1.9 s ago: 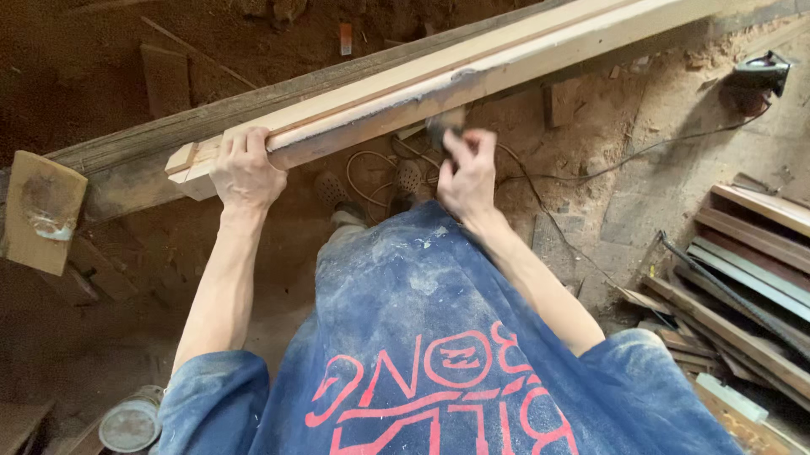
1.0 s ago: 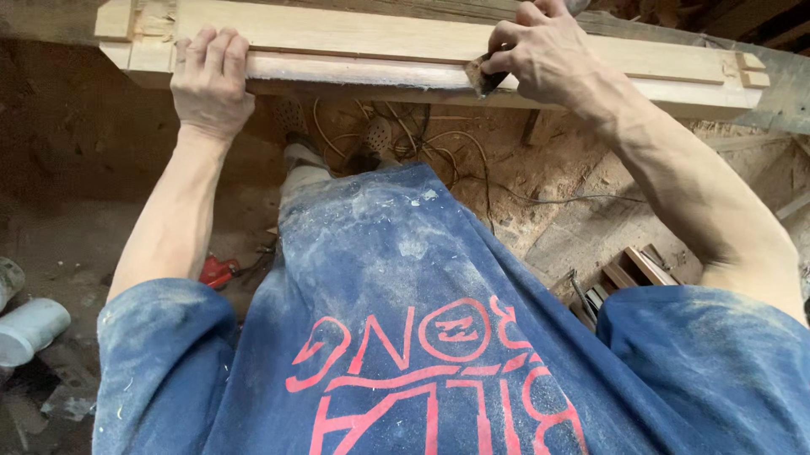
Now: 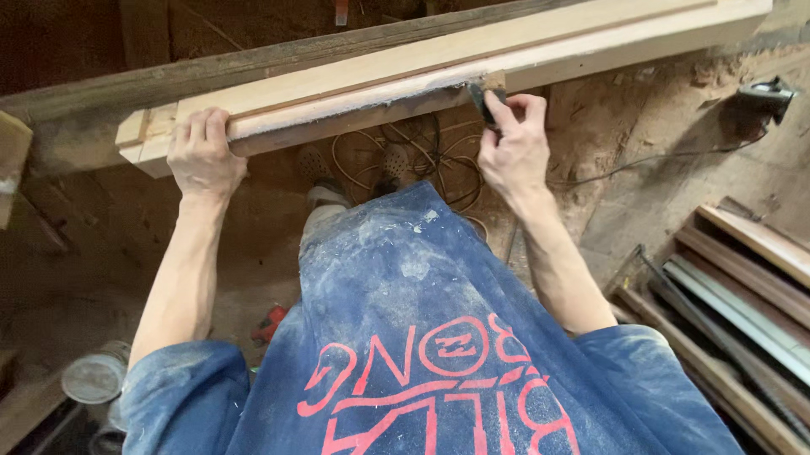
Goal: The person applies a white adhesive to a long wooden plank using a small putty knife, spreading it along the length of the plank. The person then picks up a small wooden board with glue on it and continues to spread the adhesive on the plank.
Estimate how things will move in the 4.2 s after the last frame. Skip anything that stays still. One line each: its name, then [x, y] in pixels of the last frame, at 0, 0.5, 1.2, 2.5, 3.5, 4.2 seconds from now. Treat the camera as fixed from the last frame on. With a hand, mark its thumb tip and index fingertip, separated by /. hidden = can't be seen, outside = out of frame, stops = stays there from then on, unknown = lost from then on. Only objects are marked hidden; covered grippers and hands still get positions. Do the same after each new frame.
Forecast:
long pale wooden plank: [437, 73] [438, 71] [430, 64] [452, 50] [453, 51] [428, 64]
small putty knife: [490, 104] [480, 94] [502, 91] [539, 75] [514, 75] [540, 69]
left hand: [224, 130]/[222, 117] [229, 127]/[221, 116] [220, 122]/[218, 112] [366, 89]/[365, 48] [365, 85]/[366, 56] [367, 90]/[366, 60]
right hand: [493, 129]/[490, 93] [479, 130]/[482, 97] [495, 133]/[500, 102] [513, 48]/[527, 55] [506, 98]/[524, 67] [524, 90]/[551, 62]

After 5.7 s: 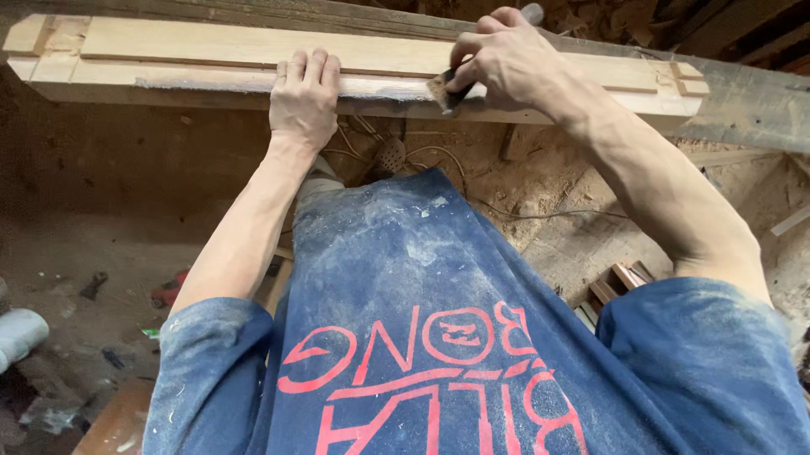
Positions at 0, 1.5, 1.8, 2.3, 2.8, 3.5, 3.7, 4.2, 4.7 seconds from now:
long pale wooden plank: [358, 68] [417, 69] [412, 66] [414, 65] [407, 64] [408, 68] [407, 69] [376, 74] [373, 70]
small putty knife: [453, 88] [457, 131] [448, 125] [455, 128] [501, 135] [558, 104] [504, 133] [548, 101] [579, 96]
right hand: [476, 109]/[453, 93] [447, 154]/[460, 129] [440, 150]/[450, 126] [442, 159]/[457, 135] [484, 150]/[508, 135] [529, 122]/[559, 105] [491, 160]/[508, 136] [592, 109]/[556, 99] [611, 104]/[582, 94]

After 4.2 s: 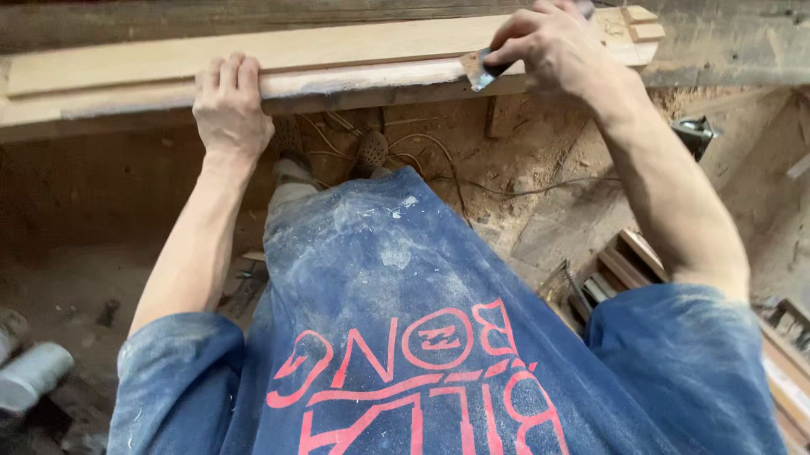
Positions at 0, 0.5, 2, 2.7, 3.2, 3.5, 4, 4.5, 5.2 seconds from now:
long pale wooden plank: [304, 66] [303, 63] [342, 47] [337, 57] [297, 63] [286, 64] [302, 61] [318, 62] [342, 57]
small putty knife: [486, 67] [519, 57] [510, 71] [513, 67] [504, 45] [457, 66] [562, 60] [498, 93] [532, 72]
left hand: [242, 96]/[248, 67] [241, 93]/[247, 64] [236, 80]/[241, 45] [240, 84]/[243, 50] [250, 91]/[243, 55] [246, 92]/[245, 56] stops
right hand: [533, 69]/[492, 64] [553, 60]/[522, 54] [497, 99]/[515, 71] [489, 96]/[514, 71] [530, 51]/[505, 44] [495, 64]/[462, 60] [595, 84]/[571, 62] [479, 123]/[498, 96] [507, 100]/[533, 78]

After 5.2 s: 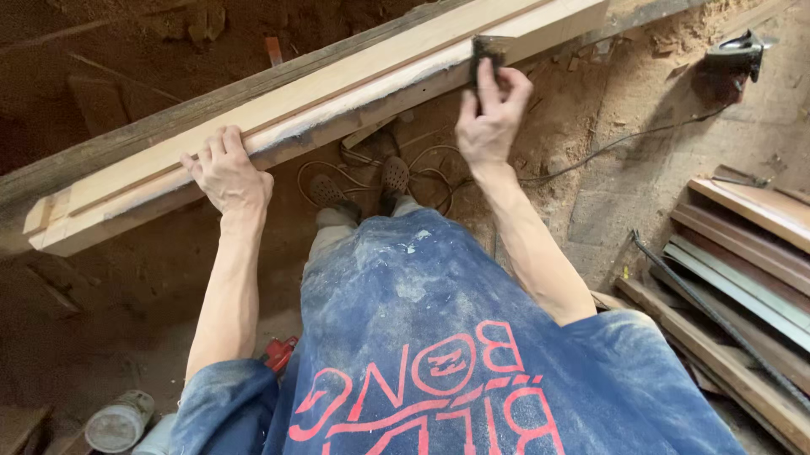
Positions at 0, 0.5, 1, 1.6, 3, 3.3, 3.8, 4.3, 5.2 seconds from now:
long pale wooden plank: [316, 106] [318, 103] [313, 106] [311, 107] [290, 121] [275, 121] [291, 120] [313, 108] [311, 104]
small putty knife: [486, 61] [455, 77] [477, 60] [405, 106] [350, 85] [290, 137] [373, 101] [528, 20] [437, 94]
left hand: [245, 167]/[233, 134] [252, 169]/[233, 131] [247, 168]/[233, 131] [248, 168]/[234, 133] [251, 151]/[237, 126] [253, 153]/[241, 126] [251, 159]/[243, 131] [246, 164]/[236, 132] [241, 159]/[235, 129]
right hand: [472, 94]/[488, 65] [439, 105]/[462, 78] [454, 89]/[479, 60] [386, 121]/[415, 101] [380, 99]/[340, 84] [311, 129]/[292, 137] [392, 96]/[374, 102] [555, 35]/[532, 22] [425, 124]/[439, 90]

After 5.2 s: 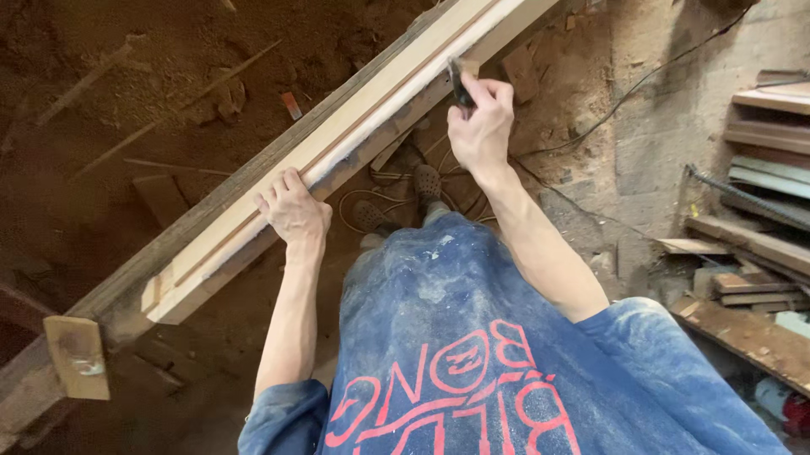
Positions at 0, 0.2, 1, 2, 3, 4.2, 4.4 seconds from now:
long pale wooden plank: [348, 133] [345, 137] [330, 120] [333, 124] [321, 140] [327, 146] [325, 145]
small putty knife: [461, 85] [413, 126] [399, 116] [414, 87] [436, 63] [354, 152] [350, 153]
left hand: [302, 198]/[292, 173] [302, 200]/[291, 173] [280, 181]/[279, 153] [279, 178]/[279, 158] [284, 183]/[280, 167] [296, 187]/[282, 162] [294, 181]/[282, 160]
right hand: [457, 115]/[461, 81] [424, 151]/[422, 125] [396, 131]/[404, 98] [423, 95]/[422, 100] [443, 85]/[439, 52] [374, 171]/[364, 149] [360, 173]/[353, 145]

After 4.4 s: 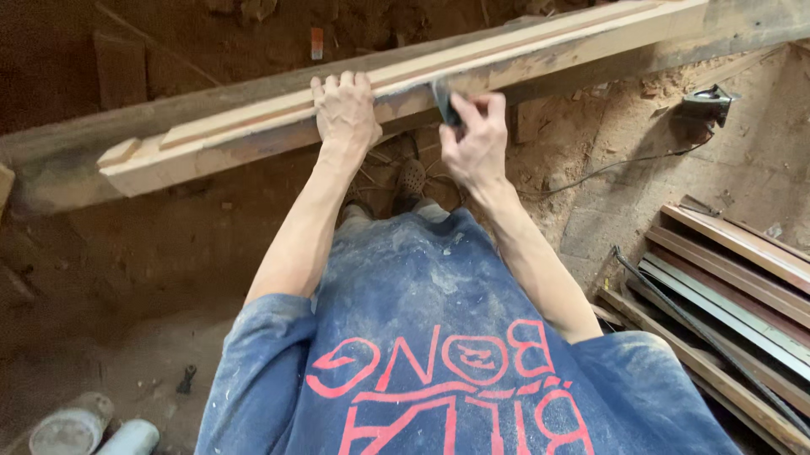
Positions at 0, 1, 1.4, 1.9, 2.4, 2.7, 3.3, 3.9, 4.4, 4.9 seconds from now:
long pale wooden plank: [408, 88] [410, 90] [417, 86] [412, 81] [404, 90] [420, 93] [437, 82] [429, 86] stops
small putty knife: [448, 105] [424, 117] [538, 93] [530, 88] [484, 116] [469, 106] [455, 133] [484, 105] [542, 82] [531, 84]
right hand: [448, 129]/[455, 98] [449, 126]/[439, 114] [532, 107]/[536, 71] [527, 100]/[533, 80] [472, 132]/[487, 106] [463, 124]/[477, 98] [453, 138]/[460, 114] [474, 118]/[485, 97] [535, 99]/[552, 69] [529, 106]/[539, 78]

